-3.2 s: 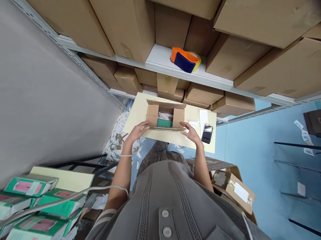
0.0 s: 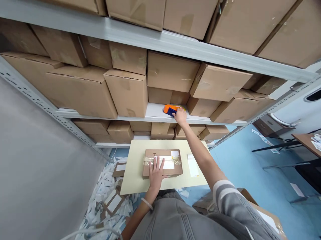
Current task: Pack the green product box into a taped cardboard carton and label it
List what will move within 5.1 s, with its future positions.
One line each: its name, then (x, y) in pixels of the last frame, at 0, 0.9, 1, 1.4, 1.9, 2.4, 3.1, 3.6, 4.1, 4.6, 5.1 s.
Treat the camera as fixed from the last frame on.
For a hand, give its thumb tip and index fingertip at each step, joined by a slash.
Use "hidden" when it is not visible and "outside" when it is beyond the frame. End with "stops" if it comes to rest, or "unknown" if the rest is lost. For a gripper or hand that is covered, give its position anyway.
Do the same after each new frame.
orange and blue tape dispenser: (173, 111) (181, 155) (178, 157) (178, 157) (176, 158) (172, 158) (171, 158) (169, 158) (170, 157) (197, 152) (192, 157)
left hand: (165, 174)/(164, 159) (168, 175)/(164, 160) (168, 173)/(164, 160) (165, 157)/(167, 159) (168, 155)/(166, 158) (142, 158)/(139, 161) (146, 159)/(144, 163) (145, 156)/(144, 154) stops
right hand: (173, 113)/(177, 110) (181, 142)/(187, 152) (179, 144)/(186, 154) (180, 147)/(184, 157) (179, 149)/(181, 159) (173, 149)/(177, 157) (172, 149)/(176, 155) (170, 150)/(175, 156) (168, 148)/(174, 155) (195, 144)/(201, 150) (188, 150)/(194, 152)

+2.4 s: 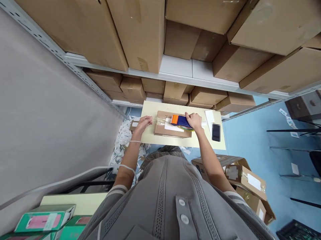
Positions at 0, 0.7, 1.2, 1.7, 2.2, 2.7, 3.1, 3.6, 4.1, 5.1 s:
orange and blue tape dispenser: (182, 121) (181, 121) (179, 122) (180, 120) (210, 120) (202, 124) (200, 125) (200, 135) (209, 113) (185, 68)
left hand: (154, 117)/(151, 119) (157, 119)/(155, 122) (157, 116)/(156, 114) stops
right hand: (186, 113)/(188, 121) (184, 113)/(187, 120) (182, 113)/(185, 120) (181, 111)/(185, 119) (211, 111)/(215, 119) (201, 116)/(206, 120) (199, 117)/(204, 121) (202, 127)/(205, 130) (217, 106)/(210, 115) (186, 69)/(194, 62)

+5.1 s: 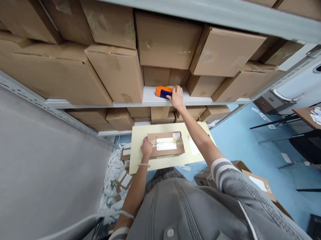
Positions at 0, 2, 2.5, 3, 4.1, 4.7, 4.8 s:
brown cardboard carton: (166, 144) (166, 144) (164, 146) (162, 153) (159, 142) (164, 141) (165, 141)
left hand: (148, 138)/(149, 137) (153, 142)/(150, 140) (144, 149)/(149, 150) (147, 145)/(145, 150) unknown
right hand: (166, 94)/(171, 87) (181, 147)/(184, 140) (184, 147)/(180, 145) (176, 141)/(177, 146) (179, 148)/(176, 147) (177, 141)/(175, 136) (178, 143)/(177, 138)

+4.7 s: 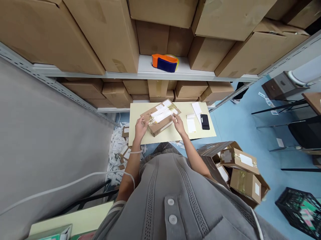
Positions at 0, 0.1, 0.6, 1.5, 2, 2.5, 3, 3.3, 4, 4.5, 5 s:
brown cardboard carton: (160, 117) (162, 117) (162, 118) (160, 116) (166, 118) (167, 115) stops
left hand: (147, 122)/(144, 115) (147, 122)/(143, 115) (147, 120)/(142, 113) (156, 130)/(151, 128) (152, 116)/(150, 114) (152, 131)/(150, 127) (145, 203)/(139, 200) outside (131, 172)/(130, 166) (191, 143)/(191, 141) (189, 137)/(188, 137)
right hand: (172, 116)/(171, 113) (173, 118)/(173, 115) (175, 122)/(176, 116) (180, 114)/(179, 109) (180, 112)/(181, 109) (181, 116)/(179, 112) (155, 137)/(148, 134) (147, 167)/(140, 165) (194, 151)/(191, 145) (202, 137)/(201, 135) (192, 120)/(193, 120)

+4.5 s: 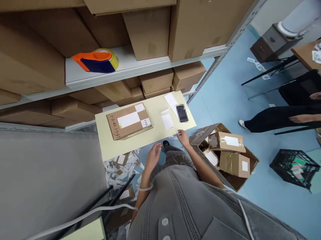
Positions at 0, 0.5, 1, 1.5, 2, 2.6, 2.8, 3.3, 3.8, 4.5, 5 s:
white shipping label: (167, 120) (165, 120) (165, 139) (160, 139) (165, 134) (175, 120) (173, 121) (162, 127) (165, 131) (145, 120) (149, 136)
translucent scrap of backing paper: hidden hidden hidden hidden hidden (128, 138) (80, 159) hidden hidden hidden hidden
left hand: (160, 147)/(161, 145) (157, 141)/(158, 140) (167, 131)/(173, 126) (158, 131)/(159, 135) (161, 130)/(161, 136) (124, 131)/(125, 135) (76, 150)/(75, 151) (152, 132)/(147, 118) (165, 132)/(168, 127) (154, 126)/(156, 115) (151, 126)/(158, 119)
right hand: (177, 134)/(177, 131) (167, 116)/(167, 115) (166, 134)/(162, 134) (158, 131)/(160, 134) (160, 127)/(162, 132) (178, 113)/(178, 118) (178, 111)/(177, 117) (166, 113)/(166, 119) (174, 118)/(169, 124) (154, 125)/(155, 127) (153, 127)/(151, 128)

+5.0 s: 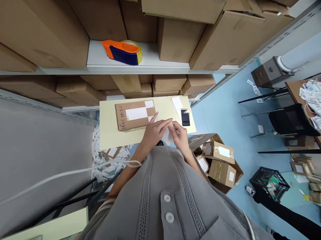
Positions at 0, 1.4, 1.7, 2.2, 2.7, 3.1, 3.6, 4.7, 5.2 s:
white shipping label: (168, 133) (151, 118) (147, 117) (135, 117) (131, 119) (129, 121) (146, 127) (148, 127) (140, 122)
label backing sheet: hidden (166, 131) (174, 127) (184, 116) (179, 120) (163, 131) stops
left hand: (169, 125)/(174, 120) (135, 112)/(139, 120) (125, 112)/(131, 119) (118, 115)/(125, 121) (114, 117)/(121, 124) (112, 121)/(120, 126) (136, 126)/(137, 123) (137, 132)/(137, 128) (130, 130)/(129, 125)
right hand: (170, 126)/(166, 126) (169, 126)/(164, 126) (176, 121)/(173, 121) (188, 119)/(186, 119) (181, 114)/(179, 113) (169, 118)/(169, 116) (162, 118)/(155, 123) (155, 119)/(156, 117) (146, 115)/(148, 113)

